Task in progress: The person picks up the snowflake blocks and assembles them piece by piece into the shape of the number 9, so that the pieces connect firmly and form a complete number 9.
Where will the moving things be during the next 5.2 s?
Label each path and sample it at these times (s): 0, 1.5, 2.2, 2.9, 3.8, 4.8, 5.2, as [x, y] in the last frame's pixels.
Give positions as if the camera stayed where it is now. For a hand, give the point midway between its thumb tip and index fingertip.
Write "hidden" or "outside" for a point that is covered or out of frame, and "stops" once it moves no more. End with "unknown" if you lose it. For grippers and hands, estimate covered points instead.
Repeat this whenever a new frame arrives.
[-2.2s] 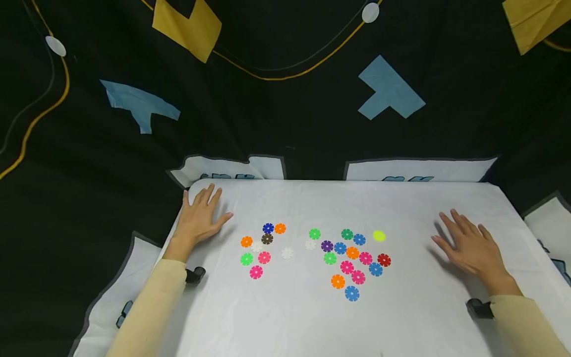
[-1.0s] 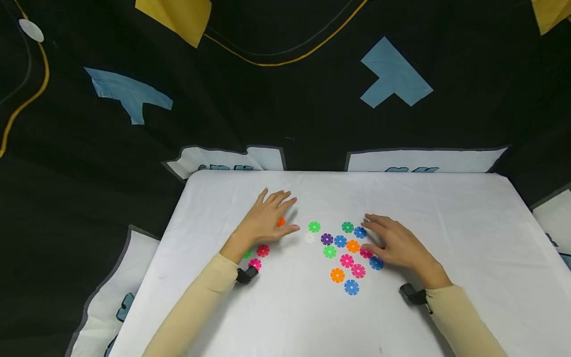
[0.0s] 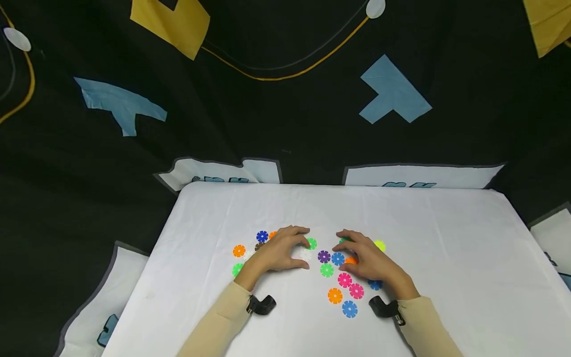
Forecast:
blue snowflake block: [338, 259] [333, 250] [329, 252] [330, 249] [332, 251] [331, 249] [328, 246]
left hand: [302, 256] [306, 255] [311, 253] [312, 253] [315, 251] [315, 249] [312, 246]
right hand: [328, 258] [324, 251] [321, 254] [322, 251] [323, 252] [323, 250] [331, 243]

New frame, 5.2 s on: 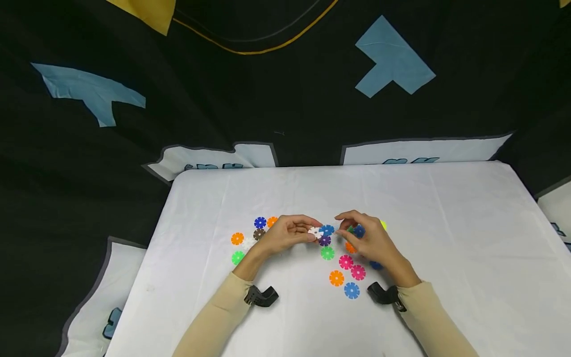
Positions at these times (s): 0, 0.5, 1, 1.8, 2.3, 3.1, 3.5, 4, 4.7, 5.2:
teal green snowflake block: [351, 229] [351, 229] [348, 232] [341, 232] [344, 230] [340, 226] [340, 226] [335, 229] stops
right hand: [330, 226] [341, 232] [342, 232] [332, 232] [333, 231] [331, 228] [330, 229] [326, 230] stops

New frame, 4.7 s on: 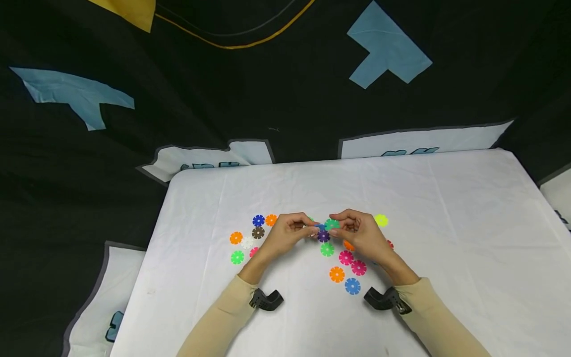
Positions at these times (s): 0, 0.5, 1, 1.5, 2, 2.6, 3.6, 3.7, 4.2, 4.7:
white snowflake block: hidden hidden [312, 236] [308, 238] [304, 231] [302, 233] [299, 232] [300, 232] [300, 232] [305, 234]
teal green snowflake block: [332, 224] [331, 224] [331, 224] [327, 226] [324, 225] [321, 224] [318, 225] [318, 224] [319, 223] [324, 225]
yellow snowflake block: [381, 220] [381, 220] [381, 220] [381, 220] [381, 220] [380, 220] [379, 222] [380, 222] [360, 215] [337, 226]
right hand: [322, 225] [322, 224] [323, 224] [338, 218] [375, 221] [375, 222] [371, 223] [372, 223] [353, 217] [332, 227]

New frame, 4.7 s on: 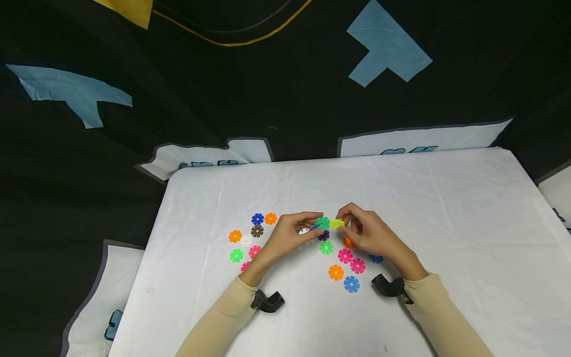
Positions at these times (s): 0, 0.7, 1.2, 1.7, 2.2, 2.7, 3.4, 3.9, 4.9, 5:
blue snowflake block: [314, 227] [314, 230] [315, 232] [308, 224] [304, 222] [304, 222] [304, 222] [305, 224] [307, 229] hidden
teal green snowflake block: [323, 223] [323, 226] [324, 228] [317, 219] [314, 218] [314, 219] [313, 219] [315, 221] [310, 223] [307, 224]
yellow snowflake block: [336, 224] [334, 226] [334, 229] [329, 221] [326, 217] [325, 217] [324, 217] [325, 219] [323, 222] [322, 224]
blue snowflake block: [358, 226] [358, 226] [358, 226] [358, 226] [358, 225] [356, 221] [342, 218] [340, 217] [335, 221] [335, 223]
right hand: [331, 226] [330, 232] [330, 234] [355, 218] [351, 227] [349, 223] [335, 217] [331, 217] [326, 221] [325, 222]

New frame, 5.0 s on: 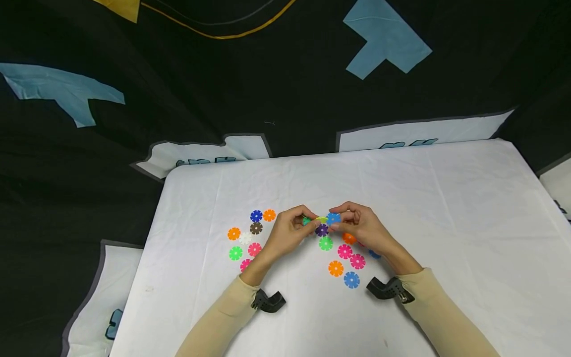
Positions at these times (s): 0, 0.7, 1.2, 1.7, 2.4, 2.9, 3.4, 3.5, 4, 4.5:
white snowflake block: hidden hidden hidden [278, 235] [283, 243] [284, 246] [285, 247] [286, 246] [287, 248] [267, 233]
teal green snowflake block: [306, 220] [306, 220] [300, 219] [284, 211] [291, 220] [293, 222] [294, 222] [295, 222] [296, 223] [272, 210]
yellow snowflake block: [321, 220] [321, 218] [312, 217] [294, 210] [301, 217] [303, 219] [305, 221] [305, 221] [307, 220] [281, 206]
blue snowflake block: [334, 219] [331, 218] [321, 218] [305, 207] [313, 215] [314, 217] [315, 219] [315, 219] [317, 218] [290, 202]
purple snowflake block: [322, 230] [322, 230] [322, 230] [325, 231] [327, 218] [327, 220] [326, 221] [326, 221] [327, 220] [301, 204]
left hand: [312, 221] [311, 220] [306, 215] [296, 207] [304, 216] [306, 218] [308, 221] [308, 220] [309, 220] [283, 203]
right hand: [324, 218] [323, 217] [321, 227] [316, 230] [324, 222] stops

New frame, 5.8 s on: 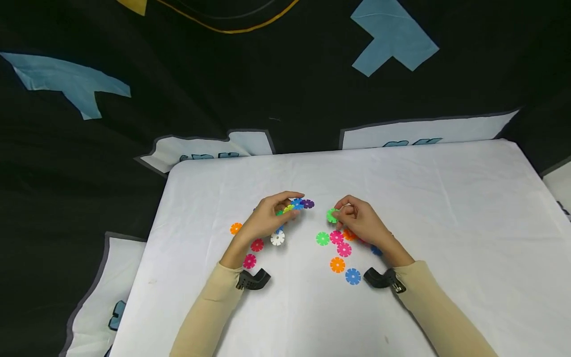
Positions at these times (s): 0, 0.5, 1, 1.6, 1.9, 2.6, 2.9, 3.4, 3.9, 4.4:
white snowflake block: [277, 238] [285, 242] [292, 253] [297, 256] [292, 255] [286, 253] [286, 255] [292, 257] [293, 259] [298, 261]
blue snowflake block: [279, 229] [287, 236] [292, 243] [296, 245] [291, 243] [285, 243] [286, 244] [290, 246] [291, 248] [294, 250]
teal green snowflake block: [280, 213] [290, 219] [297, 234] [299, 236] [293, 235] hidden hidden hidden [294, 241] hidden
yellow snowflake block: [288, 208] [298, 214] hidden hidden hidden hidden hidden hidden hidden hidden
blue snowflake block: [298, 204] [308, 213] [305, 213] [308, 215] [300, 213] [296, 215] [298, 215] [299, 217] stops
purple snowflake block: [308, 203] [319, 211] [318, 215] [321, 214] [311, 211] [307, 213] [309, 215] stops
light green snowflake block: [332, 215] [331, 212] [328, 216] [330, 215] [322, 211] [317, 212] [319, 215] stops
pink snowflake block: [336, 237] [336, 237] [336, 237] [336, 237] [336, 237] [344, 223] [340, 210] [337, 209] stops
left hand: [294, 205] [306, 213] [311, 217] [313, 215] [308, 210] [308, 211] [310, 214] stops
right hand: [325, 212] [326, 209] [322, 213] [324, 209] [331, 224] [331, 232] [330, 223] [326, 220] stops

